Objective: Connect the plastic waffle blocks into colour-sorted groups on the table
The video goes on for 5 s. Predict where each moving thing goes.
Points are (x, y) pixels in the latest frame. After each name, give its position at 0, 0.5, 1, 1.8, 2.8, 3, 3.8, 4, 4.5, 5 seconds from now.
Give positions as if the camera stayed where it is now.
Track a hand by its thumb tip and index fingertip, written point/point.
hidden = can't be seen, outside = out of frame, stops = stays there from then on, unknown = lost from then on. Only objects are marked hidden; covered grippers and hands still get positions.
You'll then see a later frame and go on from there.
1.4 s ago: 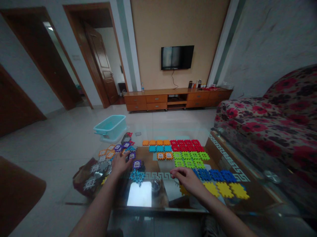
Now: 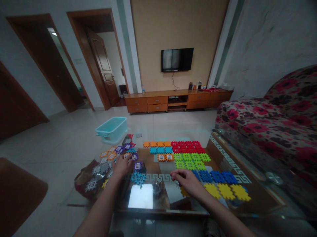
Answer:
orange waffle block with white window: (127, 156) (126, 156) (139, 150) (167, 169) (174, 170) (175, 170) (176, 170) (176, 170) (175, 171) (174, 172)
orange waffle block with white window: (111, 156) (111, 156) (111, 156) (111, 156) (111, 156) (111, 156) (111, 156) (112, 155) (133, 151) (140, 157)
left hand: (131, 160)/(131, 156) (126, 160)/(129, 157) (141, 151)/(138, 146) (168, 171)/(168, 170) (142, 153)/(143, 151) (129, 155)/(128, 151) (119, 160)/(115, 157) (119, 157)/(114, 153) (140, 151)/(133, 151) (141, 153)/(134, 156)
right hand: (172, 174)/(171, 178) (172, 174)/(170, 177) (172, 174)/(170, 178) (172, 174)/(168, 170) (174, 169)/(173, 171) stops

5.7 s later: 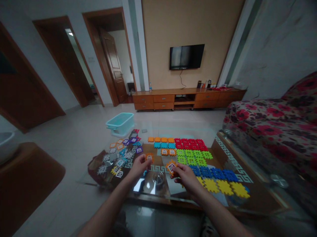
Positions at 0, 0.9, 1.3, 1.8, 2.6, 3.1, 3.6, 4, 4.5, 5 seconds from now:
orange waffle block with white window: (149, 158) (157, 161) (159, 162) (160, 161) (166, 163) (168, 163) stops
left hand: (152, 160)/(149, 161) (165, 163)/(161, 160) (167, 163)/(165, 160) (168, 163)/(166, 160) (169, 167)/(167, 159) (169, 164)/(167, 162) (167, 163)/(167, 162) (166, 162)/(166, 161) (166, 163)/(166, 161) (167, 164)/(169, 161)
right hand: (171, 168)/(170, 169) (171, 166)/(172, 162) (174, 165)/(173, 162) (176, 165)/(175, 161) (174, 164)/(171, 160) stops

